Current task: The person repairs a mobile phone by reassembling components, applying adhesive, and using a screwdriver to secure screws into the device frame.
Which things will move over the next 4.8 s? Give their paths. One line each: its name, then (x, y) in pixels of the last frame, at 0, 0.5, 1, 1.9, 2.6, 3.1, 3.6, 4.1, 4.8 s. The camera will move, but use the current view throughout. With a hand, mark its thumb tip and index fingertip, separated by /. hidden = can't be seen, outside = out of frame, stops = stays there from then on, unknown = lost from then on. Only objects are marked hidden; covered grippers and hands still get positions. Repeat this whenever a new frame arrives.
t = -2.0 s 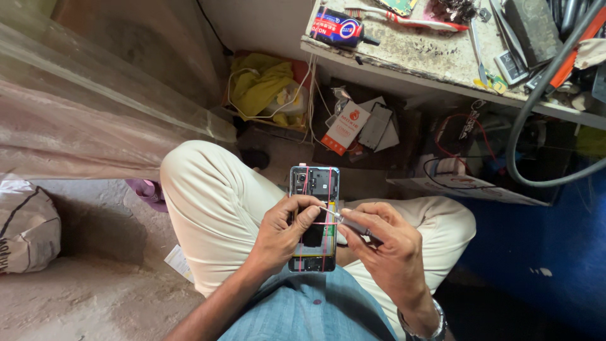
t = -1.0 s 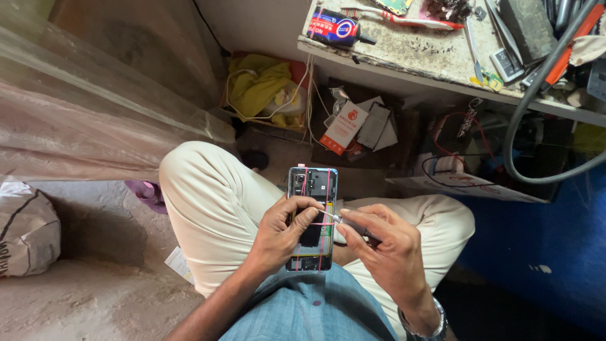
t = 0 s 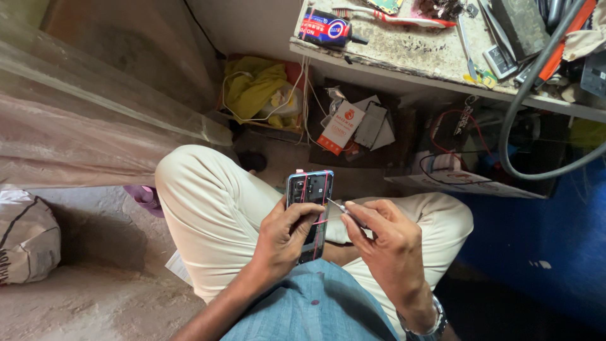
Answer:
opened smartphone with pink rubber bands: (307, 217) (306, 212) (299, 210) (299, 211) (302, 210) (304, 209) (287, 204) (277, 203) (277, 203)
small precision screwdriver: (351, 215) (343, 209) (346, 214) (342, 210) (349, 211) (352, 209) (424, 126) (425, 59) (435, 52)
left hand: (315, 218)/(320, 208) (311, 222)/(320, 208) (304, 222)/(318, 207) (301, 224)/(318, 208) (303, 223)/(320, 207) (303, 222)/(321, 204) (293, 206)/(300, 195) (283, 206)/(289, 194) (282, 206)/(289, 193)
right hand: (344, 216)/(348, 202) (341, 211)/(347, 203) (337, 216)/(345, 196) (340, 208)/(343, 198) (340, 211)/(348, 194) (341, 208)/(351, 198) (410, 128)/(413, 108) (416, 61)/(414, 41) (424, 56)/(419, 42)

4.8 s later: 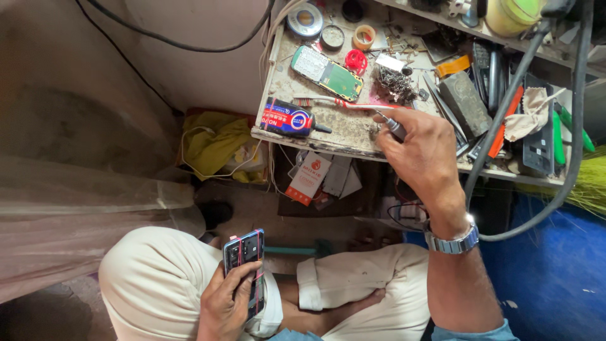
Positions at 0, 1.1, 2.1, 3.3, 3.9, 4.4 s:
opened smartphone with pink rubber bands: (244, 275) (286, 276) (291, 295) (254, 287) stops
small precision screwdriver: (394, 127) (324, 259) (344, 298) (414, 140) (407, 141) (405, 144)
left hand: (250, 277)/(257, 263) (286, 266)/(292, 257) (289, 281)/(297, 279) (258, 283)/(262, 272) stops
right hand: (384, 131)/(379, 116) (301, 261)/(305, 253) (327, 301)/(325, 279) (399, 137)/(404, 127) (395, 142)/(397, 129) (391, 144)/(395, 132)

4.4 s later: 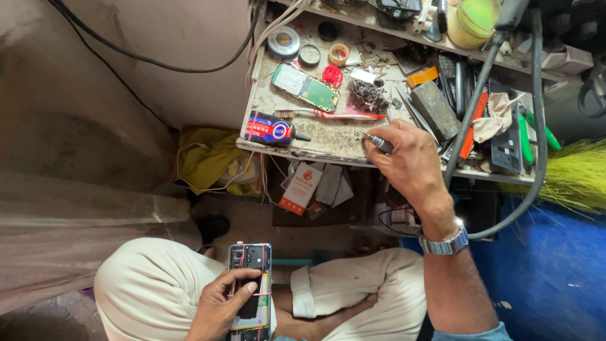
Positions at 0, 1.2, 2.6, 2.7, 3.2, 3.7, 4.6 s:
small precision screwdriver: (381, 143) (368, 133) (355, 135) (363, 134) (402, 107) (398, 98) (385, 133)
right hand: (368, 143)/(370, 132) (362, 135)/(368, 127) (343, 135)/(346, 128) (351, 134)/(355, 128) (382, 109)/(393, 94) (383, 97)/(394, 94) (372, 133)/(369, 124)

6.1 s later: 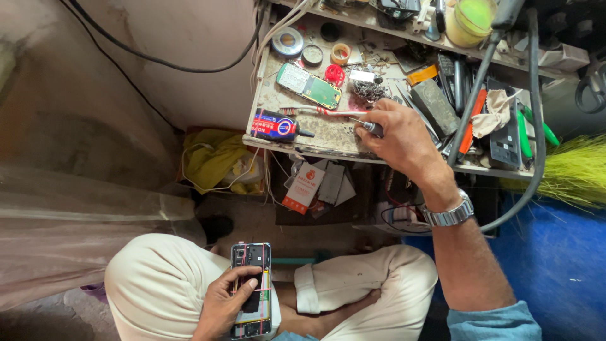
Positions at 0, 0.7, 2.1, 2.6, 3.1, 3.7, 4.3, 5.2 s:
opened smartphone with pink rubber bands: (252, 290) (251, 290) (251, 290) (252, 288) (290, 286) (293, 300) (289, 300) (286, 300)
small precision screwdriver: (372, 127) (387, 119) (385, 125) (373, 123) (319, 275) (324, 302) (327, 300) (317, 299)
left hand: (255, 284)/(259, 273) (254, 284)/(258, 272) (254, 282)/(259, 271) (255, 282)/(259, 271) (290, 271)/(300, 268) (289, 286)/(298, 285) (290, 288)/(298, 287) (291, 292)/(297, 289)
right hand: (359, 131)/(363, 124) (379, 123)/(376, 116) (371, 128)/(375, 122) (363, 127)/(373, 120) (303, 277)/(304, 265) (300, 302)/(299, 289) stops

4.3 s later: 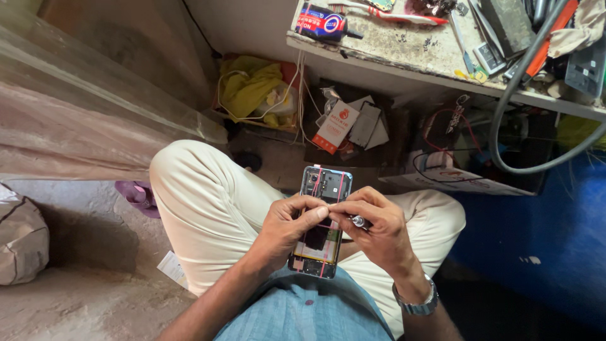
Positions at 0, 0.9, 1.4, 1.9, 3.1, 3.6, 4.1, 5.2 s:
opened smartphone with pink rubber bands: (320, 223) (316, 223) (314, 220) (313, 218) (317, 219) (312, 220) (314, 237) (282, 220)
small precision screwdriver: (360, 222) (349, 220) (344, 224) (360, 216) (347, 222) (351, 217) (347, 230) (451, 63)
left hand: (322, 211)/(329, 213) (323, 216)/(328, 216) (320, 213)/(326, 216) (312, 203)/(324, 204) (321, 214)/(327, 209) (316, 211)/(320, 211) (325, 227)/(330, 233) (285, 213)/(292, 206)
right hand: (333, 219)/(334, 207) (332, 221)/(333, 208) (334, 225)/(331, 212) (346, 223)/(350, 202) (345, 224)/(337, 213) (349, 221)/(344, 212) (337, 234)/(333, 222) (438, 64)/(442, 55)

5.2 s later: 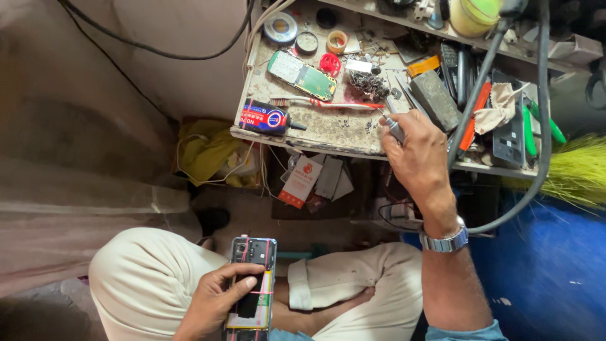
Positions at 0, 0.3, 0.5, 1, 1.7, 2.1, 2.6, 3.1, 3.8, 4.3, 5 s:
opened smartphone with pink rubber bands: (250, 290) (246, 289) (246, 289) (246, 291) (242, 291) (241, 292) (246, 291) (290, 287) (294, 300) (291, 297) (286, 299)
small precision screwdriver: (395, 130) (391, 133) (390, 137) (389, 130) (378, 123) (399, 123) (384, 124) (313, 281) (342, 285) (329, 296) (309, 300)
left hand: (252, 282)/(260, 271) (247, 282)/(255, 270) (248, 281)/(256, 270) (248, 283)/(255, 271) (244, 284)/(251, 271) (245, 282)/(252, 271) (249, 281)/(256, 269) (291, 274)/(299, 274) (291, 280)/(299, 284) (288, 279)/(296, 282) (294, 289)/(298, 291)
right hand: (383, 131)/(386, 122) (381, 138)/(381, 118) (381, 140)/(379, 122) (373, 131)/(378, 121) (374, 127)/(381, 122) (385, 126)/(391, 119) (383, 127)/(390, 119) (304, 291)/(307, 274) (322, 291)/(333, 269) (319, 306)/(323, 283) (309, 306)/(306, 289)

